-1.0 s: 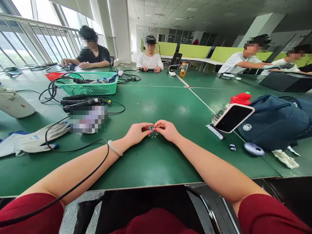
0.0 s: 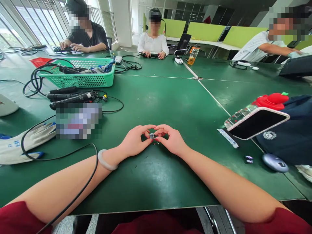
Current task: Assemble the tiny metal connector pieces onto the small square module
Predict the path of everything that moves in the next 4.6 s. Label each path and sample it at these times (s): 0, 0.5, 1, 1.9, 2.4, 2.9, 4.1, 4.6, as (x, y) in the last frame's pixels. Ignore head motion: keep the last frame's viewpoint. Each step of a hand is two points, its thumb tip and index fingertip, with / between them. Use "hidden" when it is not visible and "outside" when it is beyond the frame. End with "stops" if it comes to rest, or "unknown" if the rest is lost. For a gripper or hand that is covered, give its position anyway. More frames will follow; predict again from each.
tiny metal connector piece: (153, 143) (153, 143) (153, 143) (154, 137) (153, 136) hidden hidden hidden
left hand: (152, 139)/(157, 128) (146, 137)/(152, 133) (148, 135)/(153, 130) (152, 143)/(149, 138) (152, 142)/(149, 136) (148, 138)/(146, 134) stops
right hand: (156, 138)/(154, 130) (154, 142)/(155, 144) (155, 142)/(154, 142) (156, 137)/(156, 141) (156, 137)/(155, 138) (152, 140)/(153, 143) (152, 141)/(154, 142) (154, 136)/(155, 139)

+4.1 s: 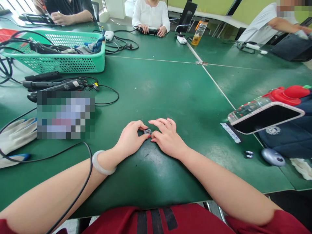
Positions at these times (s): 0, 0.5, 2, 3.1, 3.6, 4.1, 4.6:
left hand: (148, 134)/(146, 131) (151, 135)/(146, 132) (153, 142)/(149, 135) (154, 139)/(147, 132) (155, 141)/(148, 134) (154, 138)/(148, 132) (154, 137)/(148, 131)
right hand: (152, 137)/(154, 138) (155, 133)/(155, 136) (154, 135)/(155, 135) (157, 131)/(154, 132) (156, 132)/(154, 133) (161, 130)/(156, 130) (160, 133)/(160, 136)

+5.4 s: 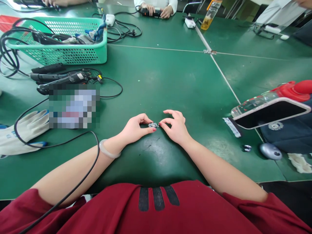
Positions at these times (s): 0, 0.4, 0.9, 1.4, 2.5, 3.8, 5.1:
small square gray module: (153, 125) (152, 126) (154, 129) (153, 129) (152, 124) (108, 103) hidden
left hand: (157, 130)/(151, 125) (156, 130)/(151, 125) (157, 134)/(152, 128) (157, 135)/(152, 129) (156, 125)/(158, 121) (112, 103)/(114, 98) (148, 120)/(152, 119)
right hand: (160, 124)/(159, 126) (163, 127)/(164, 126) (162, 124)/(162, 127) (157, 127)/(156, 129) (153, 130)/(156, 127) (167, 118)/(165, 113) (153, 128)/(155, 108)

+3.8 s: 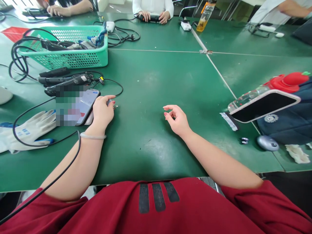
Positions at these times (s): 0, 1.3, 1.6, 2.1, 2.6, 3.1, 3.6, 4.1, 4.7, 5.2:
small square gray module: (109, 102) hidden (146, 115) (148, 117) (151, 117) (151, 118) (150, 119) stops
left hand: (113, 102)/(115, 97) (147, 116)/(151, 115) (146, 117)/(151, 113) (148, 120)/(152, 112) (151, 120)/(153, 113) (153, 122)/(154, 113) (151, 121)/(154, 113) (149, 121)/(153, 114) (150, 120)/(148, 116) (152, 125)/(146, 119)
right hand: (165, 113)/(163, 109) (152, 124)/(153, 105) (155, 123)/(152, 114) (155, 120)/(153, 120) (155, 117)/(154, 117) (154, 116)/(154, 117) (153, 118)/(153, 118) (154, 117)/(152, 116) (160, 114)/(159, 116) (155, 116)/(154, 119)

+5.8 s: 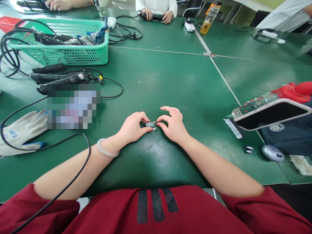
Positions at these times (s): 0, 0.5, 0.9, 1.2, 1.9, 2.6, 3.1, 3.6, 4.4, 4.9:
right hand: (158, 122)/(157, 123) (156, 127)/(156, 129) (157, 124)/(155, 127) (155, 126)/(154, 129) (156, 125)/(156, 127) (157, 126)/(157, 128) (155, 127)/(153, 128) (156, 126)/(155, 121) (158, 124)/(159, 127) (154, 125)/(155, 128)

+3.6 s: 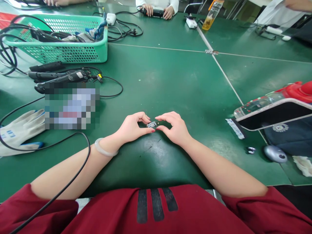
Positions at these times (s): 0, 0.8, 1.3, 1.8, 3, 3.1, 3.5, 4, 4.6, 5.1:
small square gray module: (151, 125) (152, 126) (150, 127) (151, 126) hidden hidden (109, 104) (110, 100) (141, 118) (146, 126)
tiny metal connector piece: (157, 124) (157, 125) (153, 126) hidden hidden hidden hidden hidden (150, 119) (150, 119)
left hand: (156, 132)/(148, 125) (154, 132)/(148, 126) (153, 132)/(149, 127) (154, 132)/(149, 126) (108, 105)/(110, 101) (109, 106)/(111, 102) (111, 106)/(112, 102) (113, 102)/(112, 100) (143, 120)/(146, 121) (147, 128)/(151, 129)
right hand: (157, 126)/(155, 120) (158, 124)/(159, 126) (154, 125)/(155, 128) (156, 125)/(155, 125) (160, 119)/(159, 122) (160, 119)/(159, 121) (162, 118)/(160, 120) (162, 118)/(160, 121) (159, 120)/(157, 119) (167, 131)/(165, 127)

